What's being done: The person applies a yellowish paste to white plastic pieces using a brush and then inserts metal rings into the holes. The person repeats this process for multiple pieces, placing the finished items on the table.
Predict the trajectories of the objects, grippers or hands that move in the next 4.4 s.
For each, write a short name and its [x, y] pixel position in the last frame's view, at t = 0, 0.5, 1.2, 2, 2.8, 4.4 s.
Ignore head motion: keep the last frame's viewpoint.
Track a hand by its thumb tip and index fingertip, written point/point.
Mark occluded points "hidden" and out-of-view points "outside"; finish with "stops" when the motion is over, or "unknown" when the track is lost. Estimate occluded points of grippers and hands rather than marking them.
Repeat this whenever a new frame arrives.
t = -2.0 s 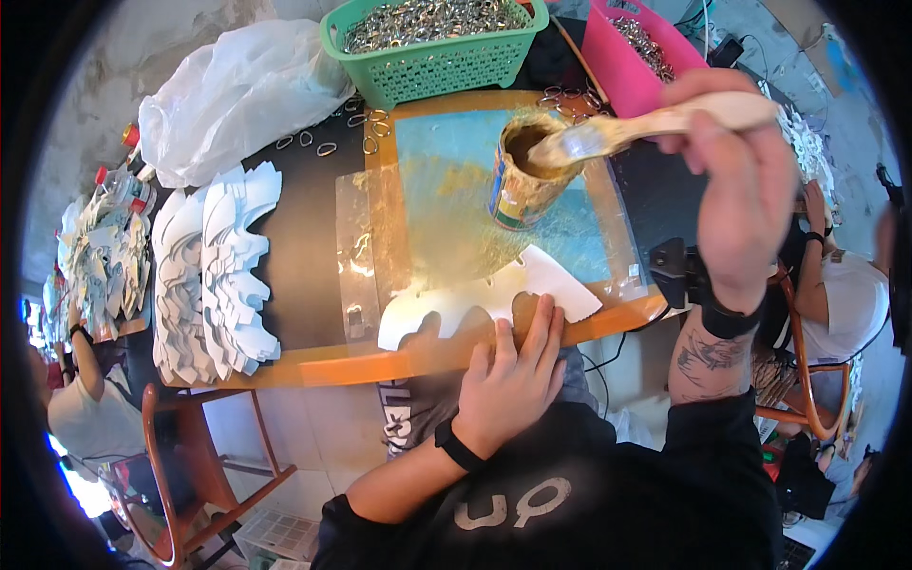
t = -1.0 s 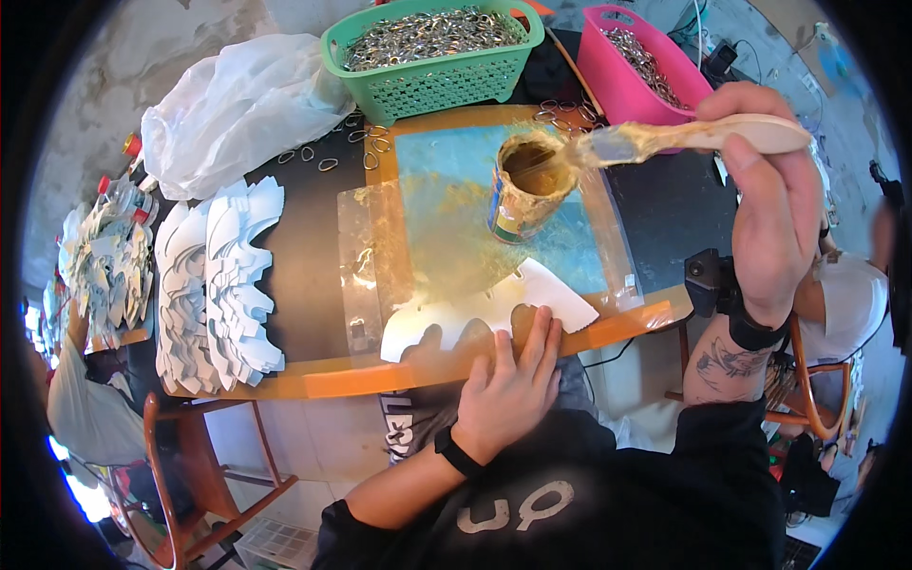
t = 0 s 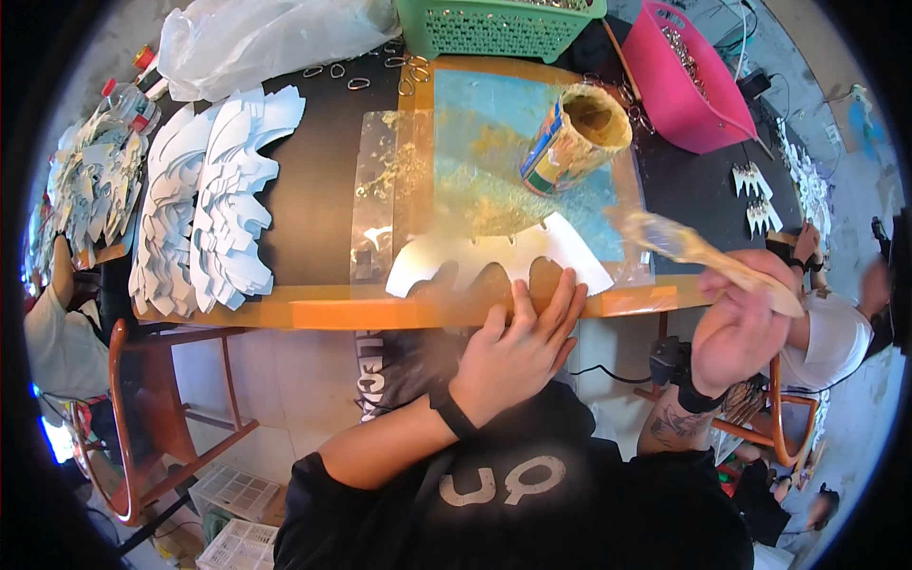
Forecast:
wooden glue brush: [705, 255] [653, 238] [624, 238] [627, 245] [609, 242] [655, 104]
left hand: [562, 335]/[575, 287] [554, 333]/[575, 288] [551, 334]/[574, 288] [541, 329]/[572, 287] stops
right hand: [760, 290]/[747, 253] [674, 241]/[672, 231] [640, 236]/[639, 226] [648, 245]/[643, 237] [618, 249]/[619, 238] [667, 97]/[657, 92]

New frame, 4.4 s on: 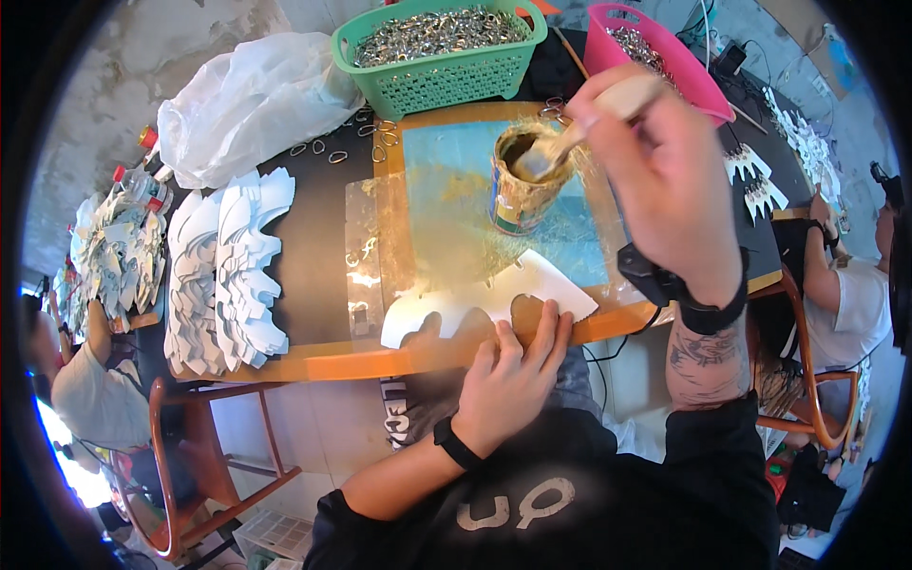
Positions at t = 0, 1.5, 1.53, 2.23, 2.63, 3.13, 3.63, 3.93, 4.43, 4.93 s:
wooden glue brush: [581, 128] [702, 240] [680, 258] [607, 260] [591, 266] [555, 305] [592, 283] [602, 268] [600, 253] [588, 273]
right hand: [590, 118]/[583, 115] [778, 257]/[763, 228] [744, 264]/[728, 241] [626, 253]/[618, 247] [609, 266]/[604, 260] [567, 311]/[563, 298] [622, 282]/[618, 273] [628, 265]/[622, 260] [618, 255]/[616, 246] [615, 278]/[613, 268]

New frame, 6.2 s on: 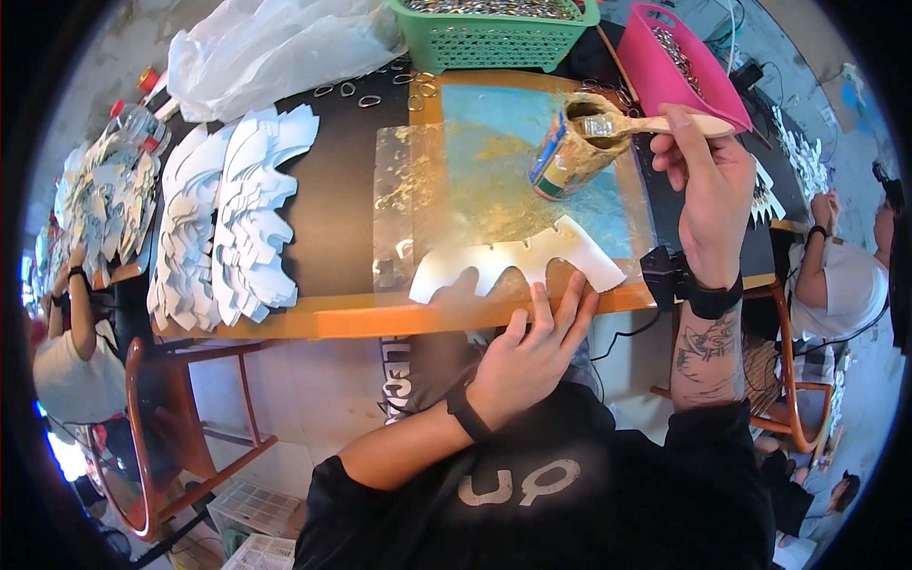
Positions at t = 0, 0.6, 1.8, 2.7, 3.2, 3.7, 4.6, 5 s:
wooden glue brush: [648, 125] [604, 124] stops
white notched plastic piece: [519, 255] [522, 253] [685, 224] stops
left hand: [557, 336]/[584, 293] [486, 397]/[506, 377] [404, 265]/[406, 247] [565, 340]/[589, 319] [706, 323]/[713, 298] [706, 332]/[717, 286] [701, 321]/[709, 288] [701, 322]/[712, 288]
right hand: [680, 119]/[664, 111] [611, 273]/[619, 267] [696, 154]/[696, 149] [717, 208]/[719, 207] [728, 221]/[722, 212] [716, 257]/[704, 229] [716, 256]/[703, 224] [725, 240]/[717, 214]

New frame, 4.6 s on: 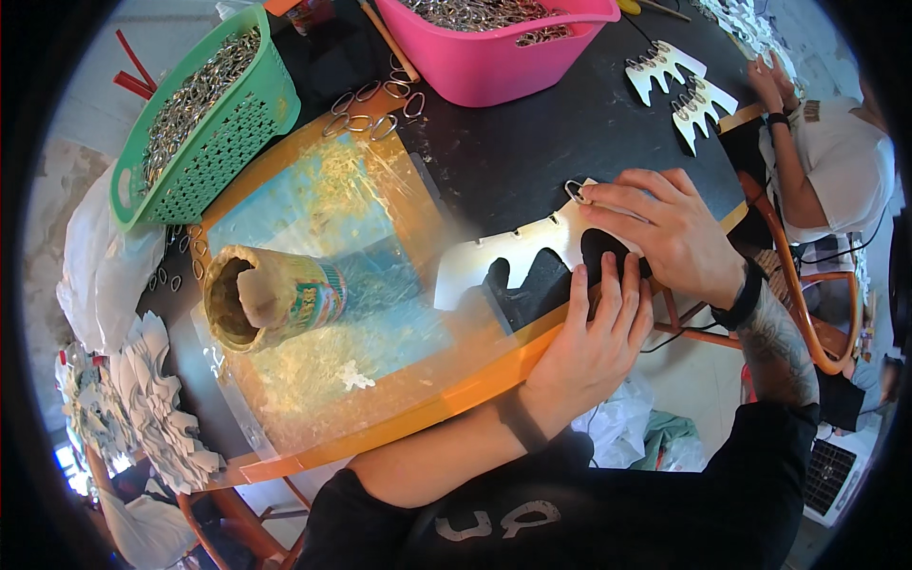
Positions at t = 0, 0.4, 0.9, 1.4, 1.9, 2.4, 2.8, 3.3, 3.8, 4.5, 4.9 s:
oval metal ring: hidden hidden [388, 130] [420, 148] [566, 192] [555, 210] [550, 211] [550, 210] [549, 221] stops
left hand: [634, 333]/[636, 283] [634, 334]/[640, 283] [632, 328]/[639, 278] [622, 321]/[628, 275] [623, 322]/[635, 275] [627, 323]/[641, 274] [628, 326]/[641, 279] [628, 329]/[639, 285] [631, 327]/[641, 277] [337, 475]/[315, 459] [169, 287]/[164, 273]
right hand: [633, 237]/[593, 204] [637, 218]/[606, 186] [395, 137]/[400, 125] [437, 149]/[432, 139] [574, 191]/[576, 176] [563, 194]/[555, 182] [619, 249]/[574, 221] [614, 253]/[569, 228] [616, 219]/[581, 192] [794, 91]/[751, 129] [604, 380]/[605, 388]

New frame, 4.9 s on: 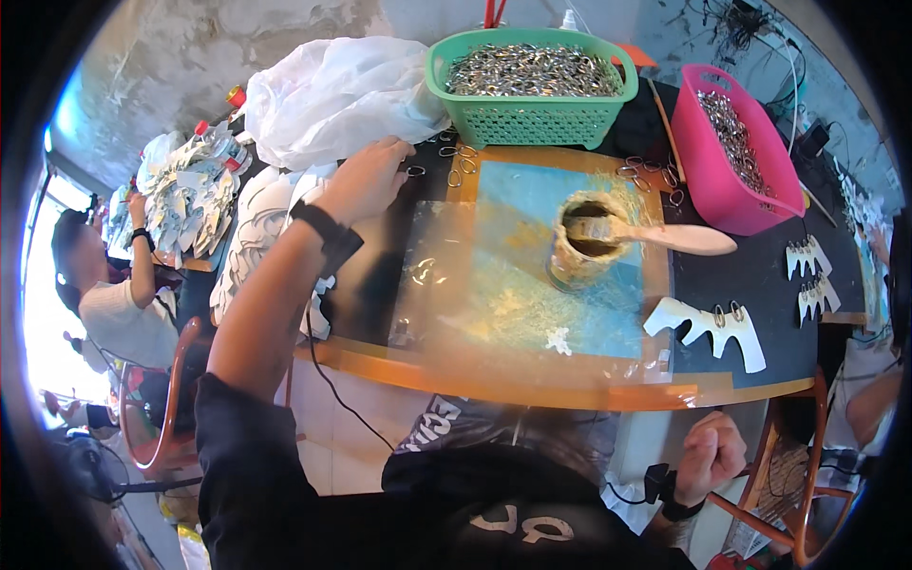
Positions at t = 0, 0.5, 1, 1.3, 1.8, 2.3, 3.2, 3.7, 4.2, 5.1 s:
oval metal ring: hidden [442, 176] [520, 295] [590, 413] [681, 409] [718, 311] [705, 306] [706, 309] [709, 307] hidden
oval metal ring: hidden hidden hidden hidden [609, 437] hidden hidden hidden [688, 377] [683, 301]
left hand: [403, 168]/[407, 155] [440, 180]/[431, 178] [439, 180]/[424, 191] [558, 408]/[562, 398] [596, 437]/[602, 431] [657, 399]/[661, 389] [660, 411]/[657, 405] [651, 409]/[658, 399] [666, 391]/[675, 376] [667, 426]/[678, 372]
right hand: [710, 429]/[700, 442] [725, 438]/[712, 451] [706, 438]/[702, 447] [602, 445]/[613, 422] [679, 413]/[682, 398] [730, 309]/[728, 304] [720, 359]/[707, 326] [714, 360]/[703, 325] [687, 397]/[691, 386] [706, 334]/[695, 312]

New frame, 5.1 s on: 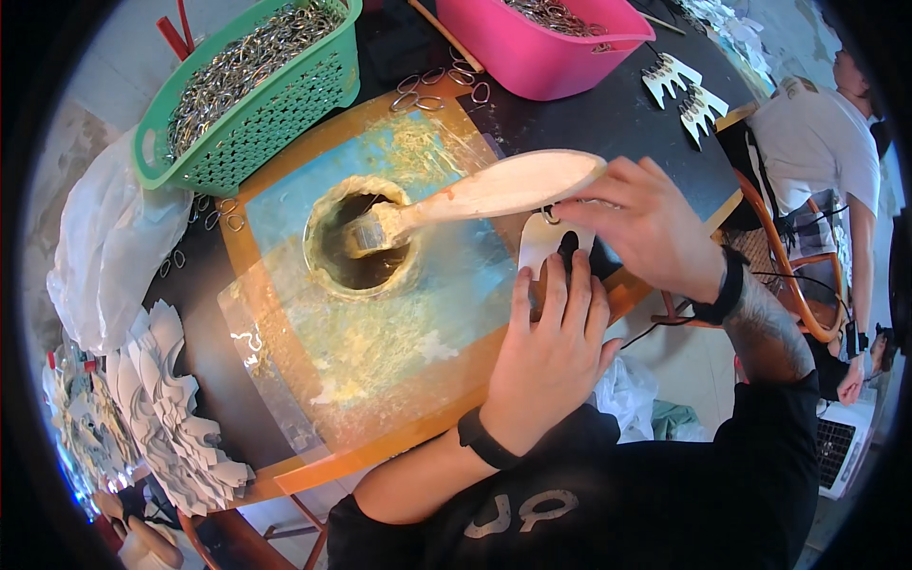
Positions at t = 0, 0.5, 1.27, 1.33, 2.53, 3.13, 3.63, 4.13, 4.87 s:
wooden glue brush: [463, 197] [463, 197] [463, 197] [463, 197] [463, 197] [463, 197] [463, 197] [463, 197] [439, 176]
white notched plastic piece: [577, 218] [577, 218] [596, 207] [595, 205] [672, 167] stops
white notched plastic piece: hidden hidden hidden hidden hidden [166, 442] [112, 486] outside [419, 335]
oval metal ring: [622, 180] [622, 180] [613, 177] [611, 178] [666, 138] [666, 138] [666, 138] [666, 138] hidden
oval metal ring: hidden hidden [596, 196] [595, 197] [655, 149] [655, 149] [655, 149] [655, 149] hidden
oval metal ring: hidden hidden [573, 206] [572, 208] [640, 158] [640, 158] [640, 158] [640, 158] hidden
oval metal ring: [550, 215] [550, 213] [544, 211] [543, 211] [620, 162] [620, 162] [620, 162] [620, 162] hidden
left hand: [613, 342]/[591, 284] [606, 338]/[586, 283] [569, 348]/[573, 311] [559, 369]/[569, 339] [257, 492]/[250, 490] [185, 434]/[180, 435] [129, 494]/[101, 477] outside [392, 419]/[367, 384]
right hand: [600, 228]/[572, 212] [600, 251]/[565, 225] [674, 209]/[674, 205] [670, 207]/[671, 204] [685, 167]/[693, 192] [685, 170]/[691, 192] [683, 169]/[684, 184] [532, 423]/[460, 357] [488, 175]/[459, 111]

